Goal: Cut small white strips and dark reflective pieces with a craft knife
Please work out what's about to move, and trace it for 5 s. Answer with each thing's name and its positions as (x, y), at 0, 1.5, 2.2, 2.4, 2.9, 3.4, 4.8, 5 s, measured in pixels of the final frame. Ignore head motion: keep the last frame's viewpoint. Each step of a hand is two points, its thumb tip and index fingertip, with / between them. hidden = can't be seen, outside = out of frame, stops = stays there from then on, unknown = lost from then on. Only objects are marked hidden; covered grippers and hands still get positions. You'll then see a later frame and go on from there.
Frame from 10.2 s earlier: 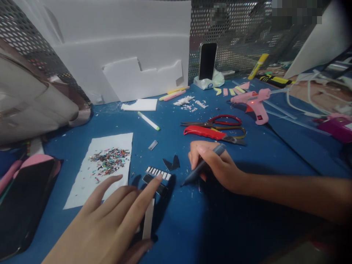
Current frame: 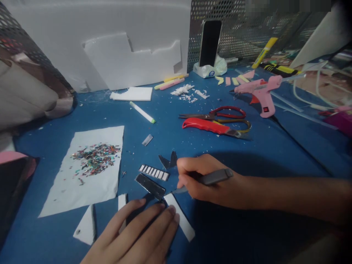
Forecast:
gray marker pen: (204, 180) (205, 181) (204, 181) (204, 181) (206, 183) (206, 183) (208, 186) (208, 187)
right hand: (179, 180)/(195, 186) (182, 186)/(191, 193) (180, 183)/(190, 191) (181, 185)/(190, 192) (183, 187)/(192, 194) (183, 186)/(194, 195) (187, 193)/(195, 202) (187, 194)/(194, 205)

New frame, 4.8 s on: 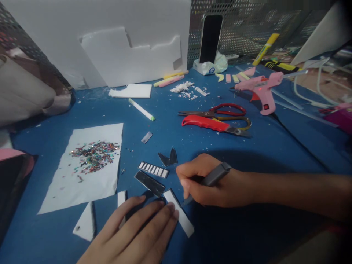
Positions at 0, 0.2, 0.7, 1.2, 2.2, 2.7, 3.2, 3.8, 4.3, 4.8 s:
right hand: (186, 189)/(195, 198) (186, 190)/(194, 201) (183, 188)/(195, 200) (185, 188)/(196, 200) (183, 190)/(203, 199) (181, 185)/(200, 194) (177, 178)/(194, 185) (176, 183)/(196, 191) (181, 187)/(194, 201) (183, 191)/(199, 203)

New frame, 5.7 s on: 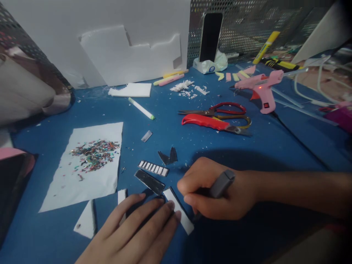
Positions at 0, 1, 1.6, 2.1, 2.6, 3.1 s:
gray marker pen: (214, 194) (216, 196) (217, 197) (216, 196) (211, 185) (214, 192)
right hand: (190, 205)/(206, 206) (193, 212)/(210, 207) (193, 213)/(211, 208) (191, 211)/(210, 206) (184, 190)/(197, 202) (191, 204)/(205, 208)

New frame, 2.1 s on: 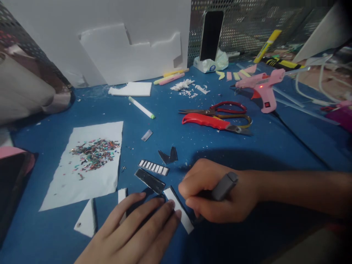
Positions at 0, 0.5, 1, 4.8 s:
gray marker pen: (217, 195) (212, 184) (214, 191) (207, 181)
left hand: (165, 241)/(179, 220) (164, 242)/(179, 219) (165, 240)/(179, 219) (161, 247)/(178, 223)
right hand: (191, 210)/(210, 205) (184, 189)/(197, 201) (192, 203)/(205, 208) (182, 190)/(195, 201)

